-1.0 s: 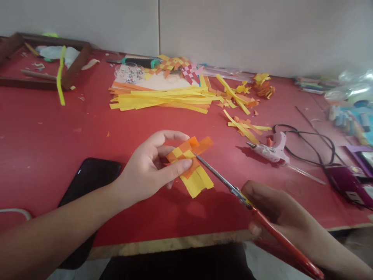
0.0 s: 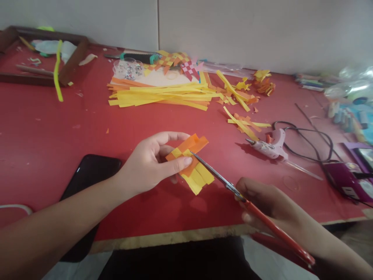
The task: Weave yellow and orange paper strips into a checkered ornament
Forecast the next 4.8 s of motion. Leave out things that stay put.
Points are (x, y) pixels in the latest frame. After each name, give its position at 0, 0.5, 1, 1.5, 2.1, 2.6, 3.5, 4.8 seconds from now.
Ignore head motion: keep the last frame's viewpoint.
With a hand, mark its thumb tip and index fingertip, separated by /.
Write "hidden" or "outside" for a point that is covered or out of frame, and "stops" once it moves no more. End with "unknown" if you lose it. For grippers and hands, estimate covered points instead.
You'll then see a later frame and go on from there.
woven yellow and orange paper ornament: (189, 162) (190, 161) (191, 162) (191, 165) (191, 166) (184, 152) (190, 169) (191, 166)
scissors with red and yellow handles: (240, 196) (239, 195) (238, 193) (237, 191) (235, 190) (234, 180) (225, 164) (225, 164)
left hand: (193, 158)/(188, 140) (196, 157)/(189, 140) (196, 165)/(187, 146) (198, 163)/(182, 155) (198, 165)/(184, 156) (184, 141)/(179, 150) (195, 158)/(185, 164) (197, 172)/(192, 167)
right hand: (236, 214)/(247, 212) (234, 213)/(245, 210) (232, 214)/(249, 209) (234, 216)/(252, 209) (228, 211)/(253, 207) (232, 191)/(247, 190) (196, 138)/(197, 143) (200, 160)/(203, 143)

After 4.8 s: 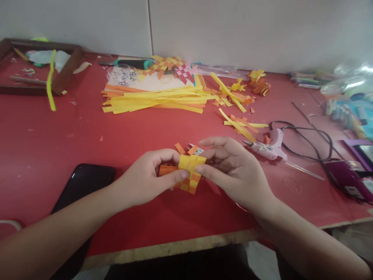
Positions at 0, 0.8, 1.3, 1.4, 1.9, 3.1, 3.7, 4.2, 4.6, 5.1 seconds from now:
woven yellow and orange paper ornament: (186, 172) (186, 173) (188, 172) (189, 173) (192, 175) (189, 175) (193, 178) (188, 171) (188, 176) (186, 159)
left hand: (193, 178)/(187, 173) (195, 172)/(187, 174) (194, 168)/(188, 169) (193, 167)/(187, 168) (192, 168)/(189, 170) (194, 163)/(190, 168) (193, 172)/(191, 171) (193, 165)/(182, 160) (184, 162)/(188, 165) (192, 166)/(187, 151)
right hand: (195, 166)/(198, 148) (197, 165)/(193, 163) (196, 167)/(199, 141) (197, 165)/(200, 143) (198, 162)/(202, 144) (205, 173)/(212, 162) (200, 163)/(207, 156) (194, 168)/(193, 165) (201, 167)/(191, 170) (203, 165)/(184, 163)

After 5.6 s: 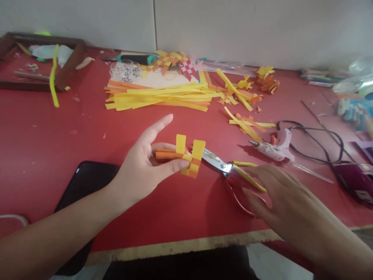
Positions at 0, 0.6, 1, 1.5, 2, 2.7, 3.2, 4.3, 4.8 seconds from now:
woven yellow and orange paper ornament: (187, 158) (185, 150) (182, 150) (181, 154) (184, 155) (186, 158) (188, 159) (191, 162) (189, 163)
scissors with red and yellow handles: (226, 167) (236, 174) (243, 179) (237, 180) (240, 182) (242, 184) (243, 183) (243, 185) (246, 191)
left hand: (191, 160)/(170, 117) (184, 152)/(176, 128) (183, 150)/(175, 135) (183, 155)/(176, 138) (191, 156)/(182, 141) (193, 160)/(184, 146) (193, 162)/(185, 150) (191, 167)/(185, 160) (193, 164)/(185, 155)

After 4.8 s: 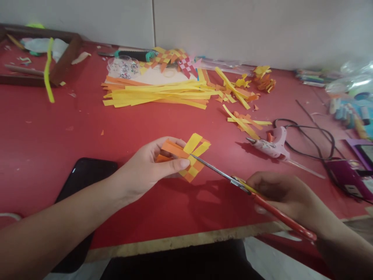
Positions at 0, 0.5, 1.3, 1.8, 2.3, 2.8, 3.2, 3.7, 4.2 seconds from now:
woven yellow and orange paper ornament: (188, 159) (181, 152) (176, 140) (160, 131) (157, 128) (158, 125) (161, 133) (178, 154) (172, 146)
scissors with red and yellow handles: (244, 187) (233, 182) (218, 176) stops
small yellow paper scrap: hidden (184, 135) (205, 121) (201, 141) hidden hidden hidden hidden hidden
left hand: (192, 160)/(185, 151) (185, 150)/(177, 148) (180, 139)/(170, 131) (165, 125)/(153, 119) (164, 127)/(152, 121) (162, 126)/(153, 126) (167, 131)/(160, 132) (179, 153)/(173, 131) (174, 142)/(170, 127)

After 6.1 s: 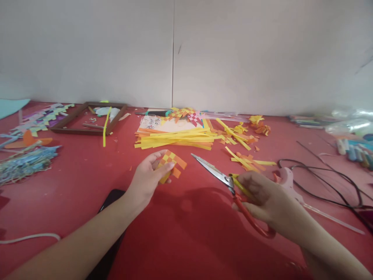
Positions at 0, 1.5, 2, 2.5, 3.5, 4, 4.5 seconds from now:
woven yellow and orange paper ornament: (170, 165) (174, 166) (175, 168) (172, 167) (179, 173) (178, 176) (174, 169)
scissors with red and yellow handles: (231, 184) (236, 214) (231, 206) (226, 198) (222, 162) (219, 165) (220, 166)
left hand: (175, 161)/(167, 152) (183, 167)/(169, 166) (182, 170)/(170, 170) (180, 169)/(167, 169) (190, 179)/(185, 176) (189, 175)/(184, 174) (178, 171)/(175, 171)
right hand: (233, 204)/(237, 191) (238, 234)/(249, 239) unknown

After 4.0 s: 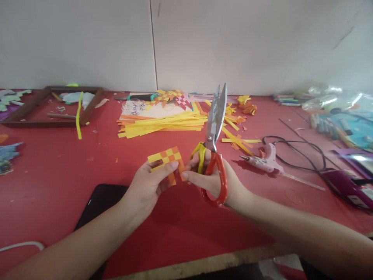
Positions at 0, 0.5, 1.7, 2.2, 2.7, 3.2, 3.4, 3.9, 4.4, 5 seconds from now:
woven yellow and orange paper ornament: (169, 162) (164, 156) (172, 157) (172, 158) (167, 152) stops
scissors with red and yellow handles: (210, 146) (212, 147) (222, 140) (221, 140) (219, 162) (218, 186) (218, 196) stops
left hand: (180, 160)/(175, 159) (169, 157)/(166, 157) (188, 171)/(186, 162) (187, 172)/(186, 167) (182, 165)/(177, 162) (185, 168)/(180, 165) stops
right hand: (180, 176)/(193, 168) (180, 177)/(194, 170) (183, 160)/(195, 160) (188, 156)/(197, 161) unknown

